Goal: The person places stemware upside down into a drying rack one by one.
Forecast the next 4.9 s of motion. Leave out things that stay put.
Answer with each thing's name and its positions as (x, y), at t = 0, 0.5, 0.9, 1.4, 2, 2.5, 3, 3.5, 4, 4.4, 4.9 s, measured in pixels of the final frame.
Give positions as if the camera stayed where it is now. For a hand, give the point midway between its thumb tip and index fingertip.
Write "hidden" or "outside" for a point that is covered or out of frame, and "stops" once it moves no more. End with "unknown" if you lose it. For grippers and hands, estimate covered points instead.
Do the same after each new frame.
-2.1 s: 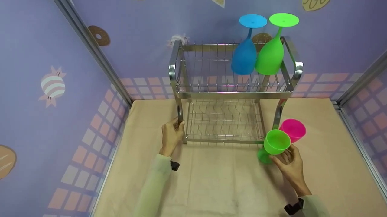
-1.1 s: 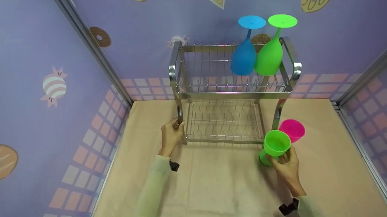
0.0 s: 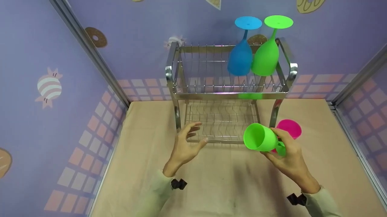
green plastic goblet: (263, 139) (253, 141) (248, 142) (242, 142) (239, 141) (238, 139) (240, 141) (243, 142) (243, 137) (246, 117) (242, 75)
left hand: (203, 129) (222, 138) (228, 139) (229, 140) (225, 139) (222, 138) (224, 140) (226, 140) (218, 136) (197, 128) (178, 121)
right hand: (264, 139) (252, 140) (245, 140) (240, 141) (240, 143) (243, 147) (244, 140) (245, 137) (245, 132) (249, 111) (241, 71)

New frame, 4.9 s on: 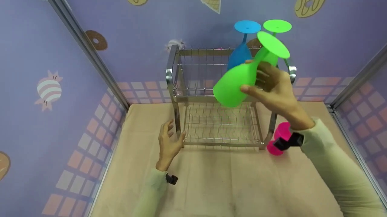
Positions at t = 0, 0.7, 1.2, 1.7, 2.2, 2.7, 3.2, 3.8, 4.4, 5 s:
green plastic goblet: (242, 78) (218, 48) (211, 47) (213, 54) (213, 56) stops
right hand: (241, 74) (213, 41) (207, 41) (210, 46) (209, 48) (209, 49) (210, 49) (219, 54) (258, 74) (281, 100)

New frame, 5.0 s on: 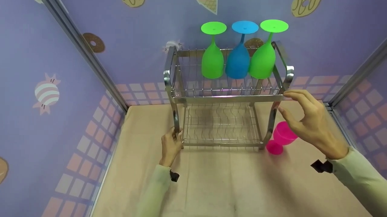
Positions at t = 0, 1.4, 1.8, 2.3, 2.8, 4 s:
pink plastic goblet: (282, 136) (282, 136) (282, 136) (280, 136) (282, 137) (286, 156)
right hand: (279, 100) (291, 140) (285, 141) (280, 136) (280, 136) (285, 141)

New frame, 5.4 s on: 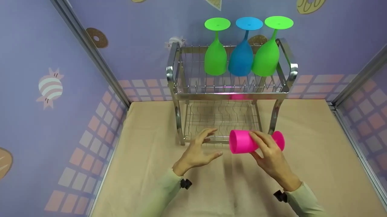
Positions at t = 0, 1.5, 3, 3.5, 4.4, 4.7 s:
pink plastic goblet: (250, 142) (240, 144) (239, 143) (240, 141) (239, 120) (233, 105)
left hand: (218, 138) (228, 141) (223, 141) (224, 141) (195, 129) (182, 123)
right hand: (247, 141) (238, 143) (240, 143) (240, 139) (239, 117) (232, 101)

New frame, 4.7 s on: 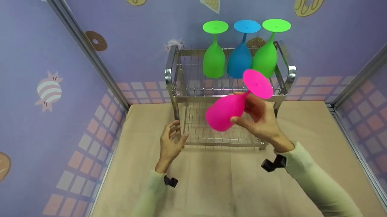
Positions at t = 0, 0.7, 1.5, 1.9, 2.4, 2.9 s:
pink plastic goblet: (232, 107) (203, 64) (187, 51) (186, 51) (186, 55) (185, 56)
right hand: (230, 104) (201, 59) (183, 46) (184, 46) (184, 49) (184, 50)

